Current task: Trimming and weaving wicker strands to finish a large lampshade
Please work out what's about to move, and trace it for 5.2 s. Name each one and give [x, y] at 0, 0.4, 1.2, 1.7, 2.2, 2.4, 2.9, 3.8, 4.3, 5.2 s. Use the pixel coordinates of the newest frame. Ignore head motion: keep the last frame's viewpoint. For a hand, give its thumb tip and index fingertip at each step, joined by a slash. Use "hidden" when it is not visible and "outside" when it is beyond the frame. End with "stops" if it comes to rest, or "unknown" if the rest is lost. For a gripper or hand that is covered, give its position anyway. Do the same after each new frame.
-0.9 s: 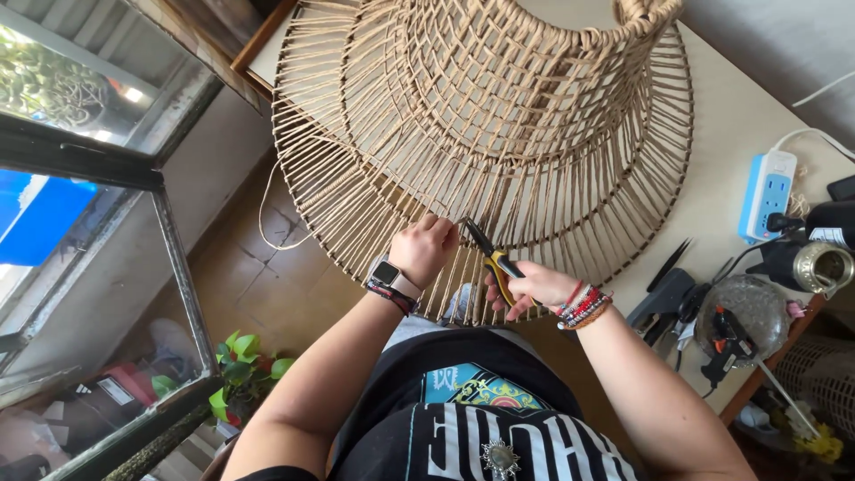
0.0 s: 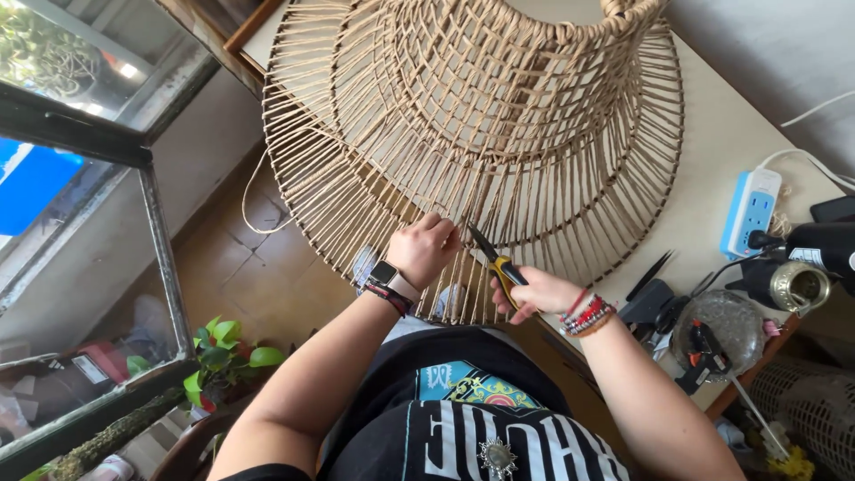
yellow and black needle-nose pliers: [498, 263] [497, 253] [521, 258] [561, 271] [441, 238] [430, 241] [385, 223] [339, 185] stops
long thin wicker strand: [438, 208] [446, 209] [480, 218] [511, 214] [506, 216] [490, 206] [513, 228] [507, 251] [446, 229] [441, 197]
left hand: [457, 232]/[448, 239] [457, 231]/[452, 234] [490, 229]/[477, 237] [536, 258]/[540, 243] [456, 255]/[449, 230] [443, 255]/[436, 231] [391, 235]/[401, 214] [353, 199]/[358, 180] stops
right hand: [517, 297]/[498, 287] [514, 285]/[503, 284] [539, 292]/[519, 283] [567, 309]/[576, 270] [533, 243]/[541, 225] [503, 217]/[518, 209] [555, 259]/[566, 267] [517, 276]/[521, 287] [459, 235]/[473, 239] [461, 220]/[466, 221]

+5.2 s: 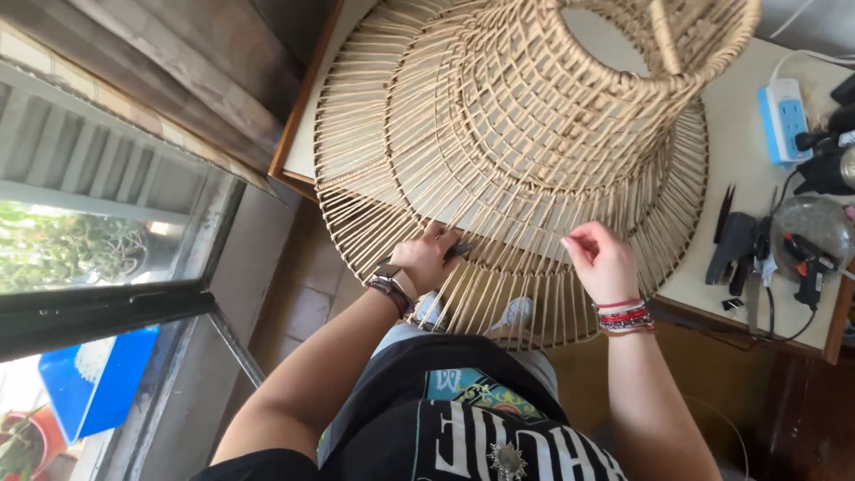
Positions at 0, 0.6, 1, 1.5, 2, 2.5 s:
yellow and black needle-nose pliers: [444, 255] [429, 184] [440, 188] [432, 192] [425, 200] [424, 201]
long thin wicker strand: [537, 227] [513, 221] [518, 224] [507, 220] [514, 212] [513, 212]
left hand: [458, 261]/[456, 242] [455, 190]/[458, 182] [459, 198]/[462, 190] [445, 197]/[451, 175] [429, 181]/[444, 152] [432, 180]/[445, 149]
right hand: [565, 240]/[572, 238] [554, 242]/[560, 243] [555, 239]/[557, 239] [545, 237]/[558, 243] [559, 229]/[582, 255] [560, 227]/[585, 252]

